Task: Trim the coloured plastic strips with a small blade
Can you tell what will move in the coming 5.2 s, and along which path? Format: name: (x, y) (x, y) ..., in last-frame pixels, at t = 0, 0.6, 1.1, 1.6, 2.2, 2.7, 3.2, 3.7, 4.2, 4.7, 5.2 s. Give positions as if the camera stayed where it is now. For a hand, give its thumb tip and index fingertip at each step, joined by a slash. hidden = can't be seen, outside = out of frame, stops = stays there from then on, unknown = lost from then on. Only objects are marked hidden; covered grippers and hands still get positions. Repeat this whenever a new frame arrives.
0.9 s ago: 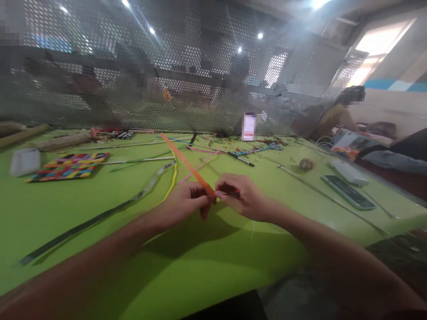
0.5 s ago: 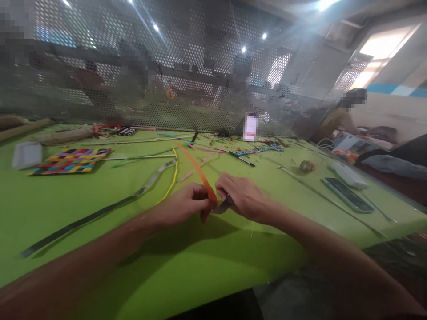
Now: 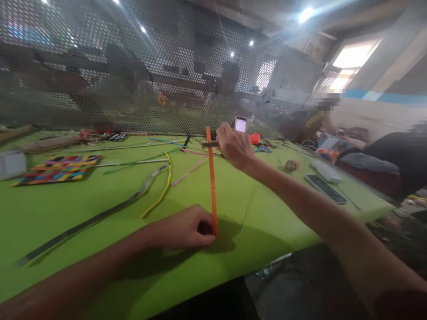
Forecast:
orange plastic strip: (213, 182) (221, 186) (223, 185) (221, 197) (215, 202) (212, 206) (212, 204) (179, 170) (172, 166) (175, 168) (172, 166)
small knife with red handle: (230, 141) (250, 95) (263, 79) (282, 111) (303, 145) (308, 153) (299, 145) (223, 187) (219, 202) stops
left hand: (211, 242)/(210, 248) (209, 245)/(206, 249) (204, 249)/(206, 251) (200, 270)/(199, 265) (194, 261)/(194, 265) (195, 259)/(194, 262) (197, 258)/(196, 262) (210, 195)/(204, 209) (214, 200)/(211, 209) (216, 203)/(212, 211) (217, 203)/(212, 211)
right hand: (222, 134)/(219, 138) (238, 89)/(240, 86) (251, 67)/(257, 71) unknown

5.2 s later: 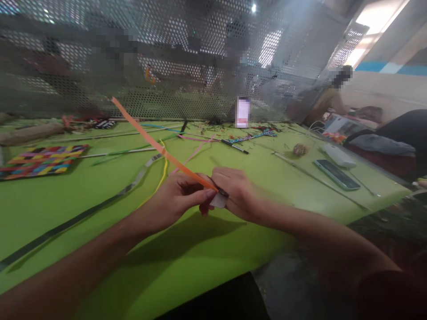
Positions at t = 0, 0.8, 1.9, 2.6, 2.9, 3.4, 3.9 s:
orange plastic strip: (165, 154) (160, 154) (155, 154) (160, 156) (160, 157) (159, 156) (160, 153)

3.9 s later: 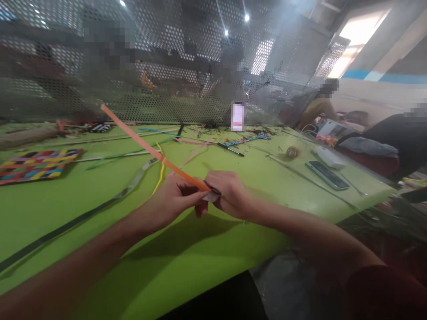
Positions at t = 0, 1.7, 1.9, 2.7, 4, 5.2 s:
orange plastic strip: (157, 156) (220, 179) (210, 194) (206, 199) (186, 167) (148, 150)
small knife with red handle: (216, 194) hidden hidden (309, 136) (220, 245) (211, 186)
left hand: (214, 196)/(210, 207) (197, 248)/(194, 253) (191, 261)/(190, 262) (195, 258)/(193, 260) (211, 202)/(207, 210) (206, 183)/(205, 197)

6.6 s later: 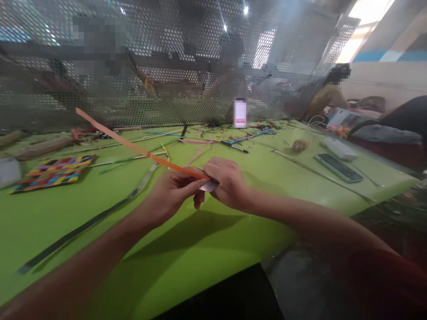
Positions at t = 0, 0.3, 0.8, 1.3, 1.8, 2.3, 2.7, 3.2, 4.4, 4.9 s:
orange plastic strip: (147, 154) (136, 152) (134, 151) (134, 152) (135, 154) (131, 153) (142, 148) (159, 155) (190, 165) (199, 166)
small knife with red handle: (213, 184) (213, 184) (212, 185) (211, 184) (210, 184) (208, 185) (221, 161) (215, 165) (215, 165) (207, 124)
left hand: (210, 183)/(208, 196) (212, 182)/(206, 198) (214, 184)/(208, 196) (210, 184)/(206, 196) (207, 184)/(206, 198) (209, 186)/(202, 202) (205, 175)/(202, 184) (206, 176)/(200, 188) (216, 204)/(214, 206) (218, 202)/(214, 209)
right hand: (202, 176)/(208, 183) (203, 176)/(209, 185) (204, 176)/(209, 187) (201, 178)/(209, 187) (202, 179)/(208, 187) (205, 182)/(208, 188) (203, 162)/(217, 168) (201, 167)/(202, 172) (200, 156)/(199, 161) (193, 115)/(189, 120)

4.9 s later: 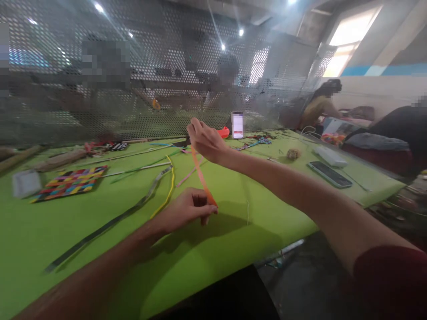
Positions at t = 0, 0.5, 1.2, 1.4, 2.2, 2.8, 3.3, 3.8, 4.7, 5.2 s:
orange plastic strip: (200, 175) (197, 179) (199, 180) (203, 181) (212, 177) (222, 180) (210, 191) (208, 191) (207, 189) (180, 171)
small knife with red handle: (207, 137) (225, 139) (214, 162) (213, 158) (219, 121) (260, 97) (299, 131) (306, 136) (259, 157) (216, 177)
left hand: (218, 207)/(214, 214) (215, 211)/(212, 214) (214, 213)/(214, 216) (214, 213)/(213, 216) (214, 223)/(212, 228) (207, 239)/(208, 240) (210, 241)/(206, 242) (212, 239)/(207, 241) (214, 234)/(208, 238) (207, 184)/(205, 194)
right hand: (194, 130)/(191, 134) (207, 137)/(211, 143) (187, 159)/(203, 170) (194, 158)/(204, 164) (213, 119)/(208, 120) (249, 96)/(253, 98) (284, 138)/(292, 139) (292, 146)/(297, 145) unknown

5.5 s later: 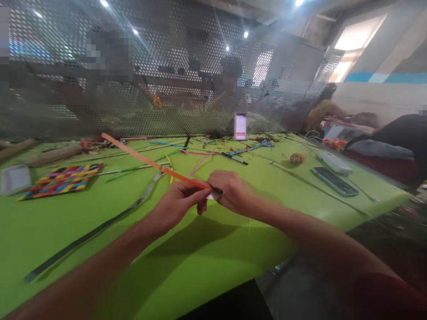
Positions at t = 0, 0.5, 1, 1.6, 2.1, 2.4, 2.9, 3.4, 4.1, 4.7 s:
orange plastic strip: (157, 166) (164, 167) (159, 164) (157, 162) (167, 171) (166, 171) (165, 172) stops
left hand: (213, 192)/(211, 201) (215, 195)/(210, 202) (216, 196)/(212, 202) (218, 198)/(212, 203) (216, 197)/(213, 207) (221, 197)/(208, 214) (220, 198)/(208, 214) stops

